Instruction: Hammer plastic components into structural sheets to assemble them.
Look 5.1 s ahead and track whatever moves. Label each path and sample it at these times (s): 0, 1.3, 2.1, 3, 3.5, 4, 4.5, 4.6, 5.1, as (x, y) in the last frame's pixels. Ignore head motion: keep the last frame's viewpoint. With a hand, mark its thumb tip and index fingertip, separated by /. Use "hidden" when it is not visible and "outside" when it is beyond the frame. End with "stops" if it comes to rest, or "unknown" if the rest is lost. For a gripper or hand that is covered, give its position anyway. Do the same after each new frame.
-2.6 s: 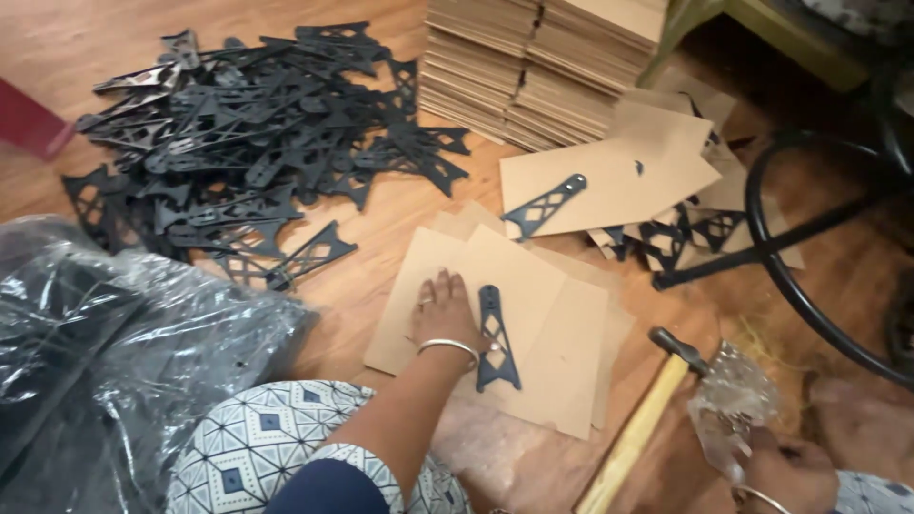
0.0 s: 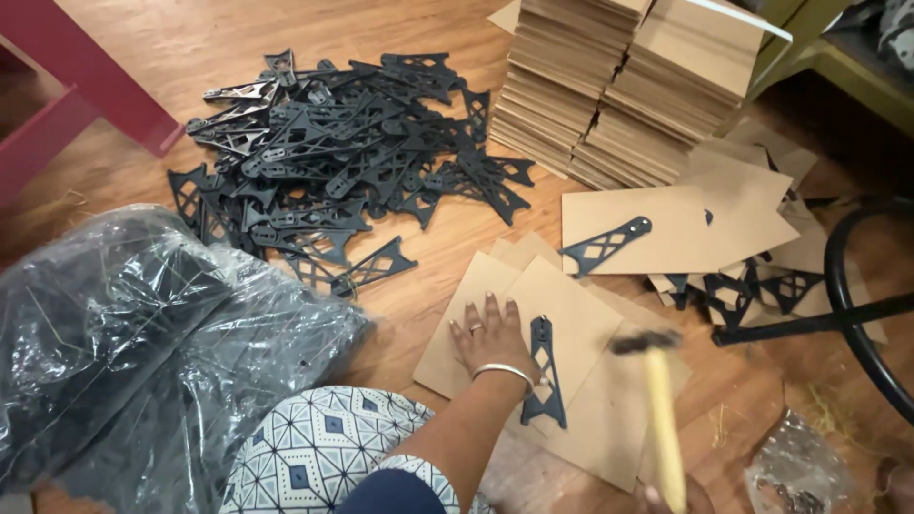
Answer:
hammer with wooden handle: (660, 407) (600, 359) (631, 410) (631, 410) (631, 410) (631, 410) (631, 410) (631, 410) (657, 402)
left hand: (537, 378)/(506, 296) (535, 379)/(505, 298) (546, 387)/(509, 303) (542, 387)/(509, 299) (529, 367)/(506, 301) (527, 348)/(507, 302) (530, 374)/(508, 303) (528, 373)/(506, 300) (542, 389)/(506, 301)
right hand: (635, 465)/(661, 446) (589, 431)/(607, 410) (756, 487)/(772, 492) unknown

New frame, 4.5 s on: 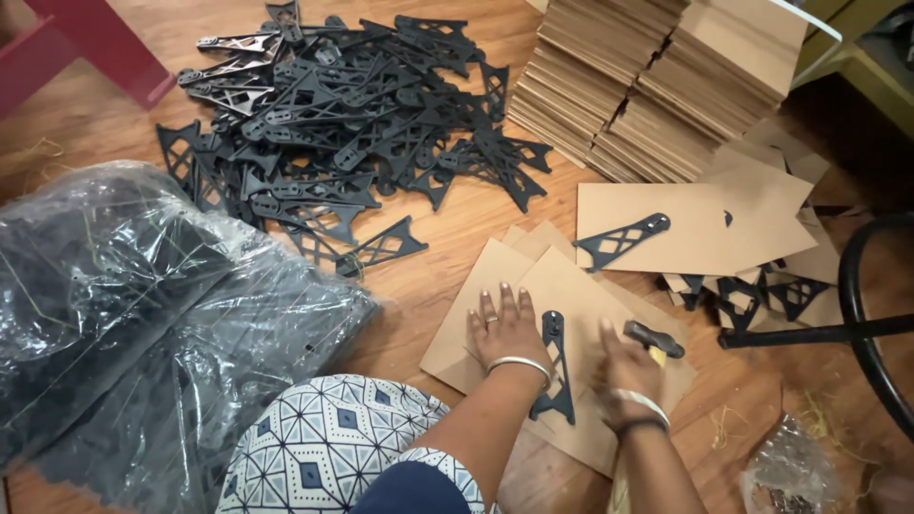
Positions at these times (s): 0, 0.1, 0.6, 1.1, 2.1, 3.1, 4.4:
hammer with wooden handle: (654, 353) (654, 353) (691, 403) (736, 369) hidden (732, 377) (618, 410)
black plastic lattice stand: (554, 368) (554, 368) (554, 368) (554, 368) (554, 368) (555, 323) hidden
brown backing board: (564, 321) (564, 321) (564, 321) (564, 321) (564, 321) (552, 318) (543, 327)
left hand: (539, 359)/(521, 286) (538, 358)/(519, 284) (551, 375)/(520, 285) (553, 376)/(522, 287) (552, 367)/(512, 276) (608, 377)/(573, 334) (523, 387)/(506, 314)
right hand: (600, 333)/(612, 355) (609, 406)/(672, 407) (638, 455)/(661, 437) (630, 403)/(656, 384) unknown

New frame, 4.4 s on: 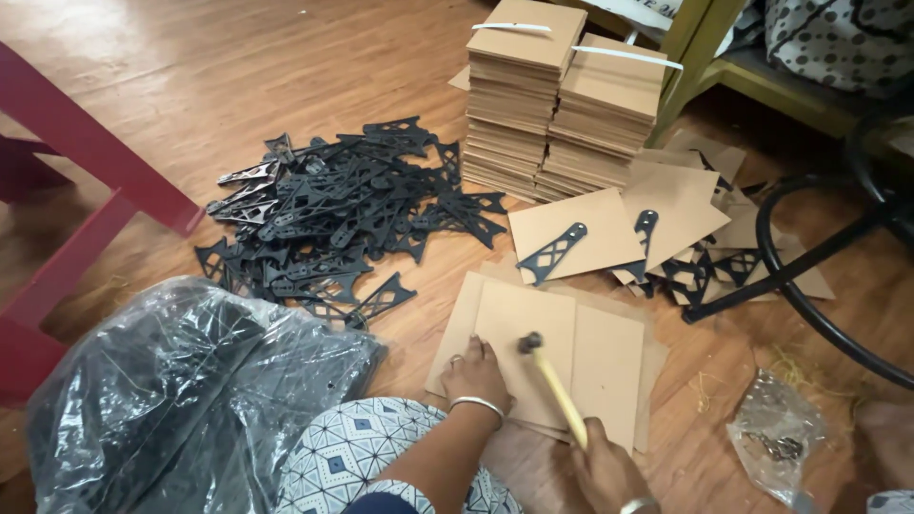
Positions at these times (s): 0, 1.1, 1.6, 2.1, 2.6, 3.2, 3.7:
hammer with wooden handle: (557, 390) (578, 360) (582, 349) (623, 400) (648, 390) stops
brown backing board: (523, 350) (523, 350) (523, 350) (523, 350) (589, 286) (658, 219) (649, 243)
left hand: (509, 402)/(482, 342) (503, 390)/(483, 340) (488, 368)/(481, 344) (503, 368)/(477, 329) (520, 320)/(462, 314) (501, 286)/(448, 294) (508, 300)/(447, 297)
right hand: (579, 441)/(589, 420) (576, 419)/(586, 414) (575, 404)/(594, 405) (602, 440)/(623, 441) unknown

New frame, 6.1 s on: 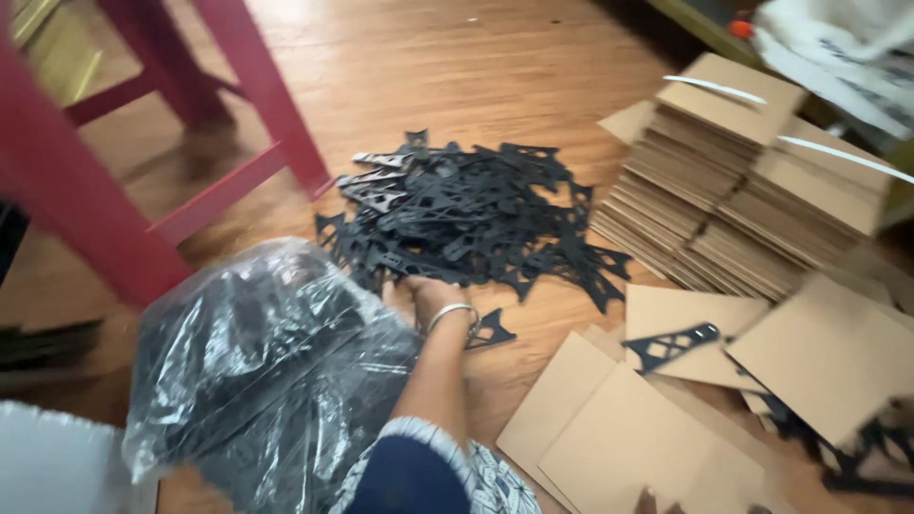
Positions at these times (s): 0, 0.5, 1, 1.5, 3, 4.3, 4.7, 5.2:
black plastic lattice stand: hidden (713, 475) (651, 487) (636, 478) stops
left hand: (446, 286)/(427, 280) outside/(672, 494) (613, 510)/(624, 418) (601, 503)/(621, 408) (632, 473)/(619, 408) (639, 479)/(621, 412) (622, 466)/(613, 404) (631, 474)/(617, 404)
right hand: (633, 506)/(653, 486) outside/(706, 498) outside (648, 505)/(654, 507) (647, 507)/(651, 509) (642, 505)/(648, 510) outside outside

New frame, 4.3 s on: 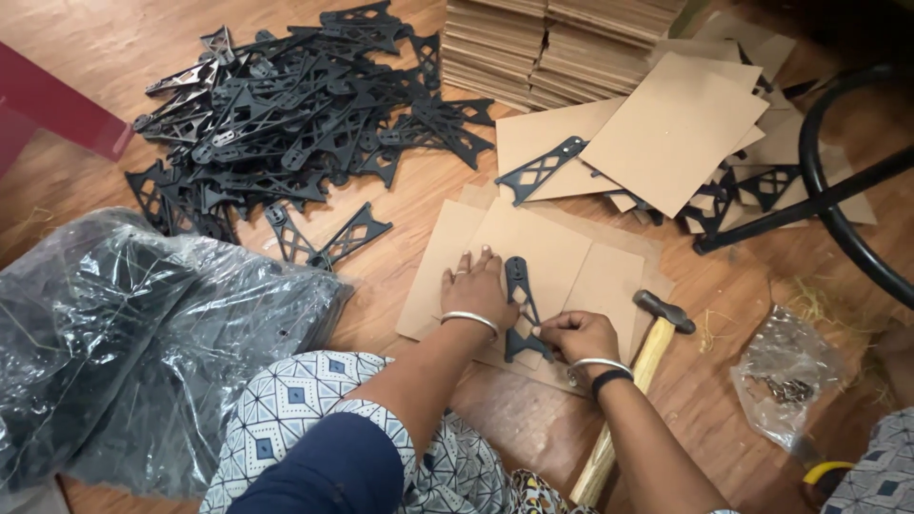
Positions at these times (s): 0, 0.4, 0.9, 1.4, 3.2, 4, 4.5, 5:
hammer with wooden handle: (646, 364) (646, 364) (646, 364) (646, 364) hidden (552, 287) (542, 293) (560, 294)
left hand: (521, 309)/(495, 255) (510, 304)/(491, 250) (518, 307)/(492, 249) (513, 300)/(491, 245) (518, 304)/(476, 245) stops
right hand: (535, 330)/(542, 332) (633, 359)/(635, 360) (754, 389)/(761, 387) (541, 276)/(537, 275) unknown

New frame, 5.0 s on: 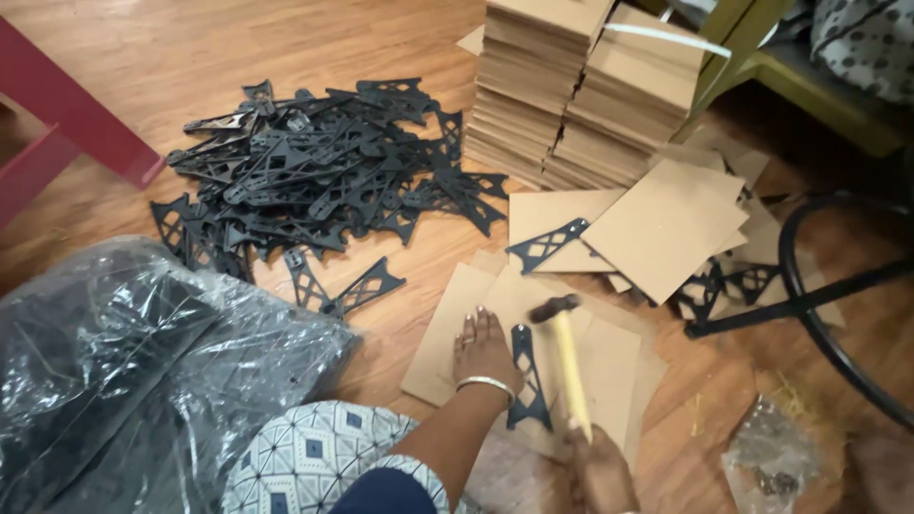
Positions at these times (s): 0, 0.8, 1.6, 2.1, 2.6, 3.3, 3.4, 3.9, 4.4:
hammer with wooden handle: (568, 364) (617, 386) (617, 386) (617, 386) (617, 386) (618, 387) (629, 353) (616, 354) (644, 364)
right hand: (571, 423)/(569, 435) (738, 468)/(752, 475) (559, 373)/(564, 372) (534, 337)/(536, 344) (523, 339)/(527, 345) (622, 460)/(636, 438) (631, 439)/(645, 416) (598, 440)/(623, 413) (606, 442)/(630, 416)

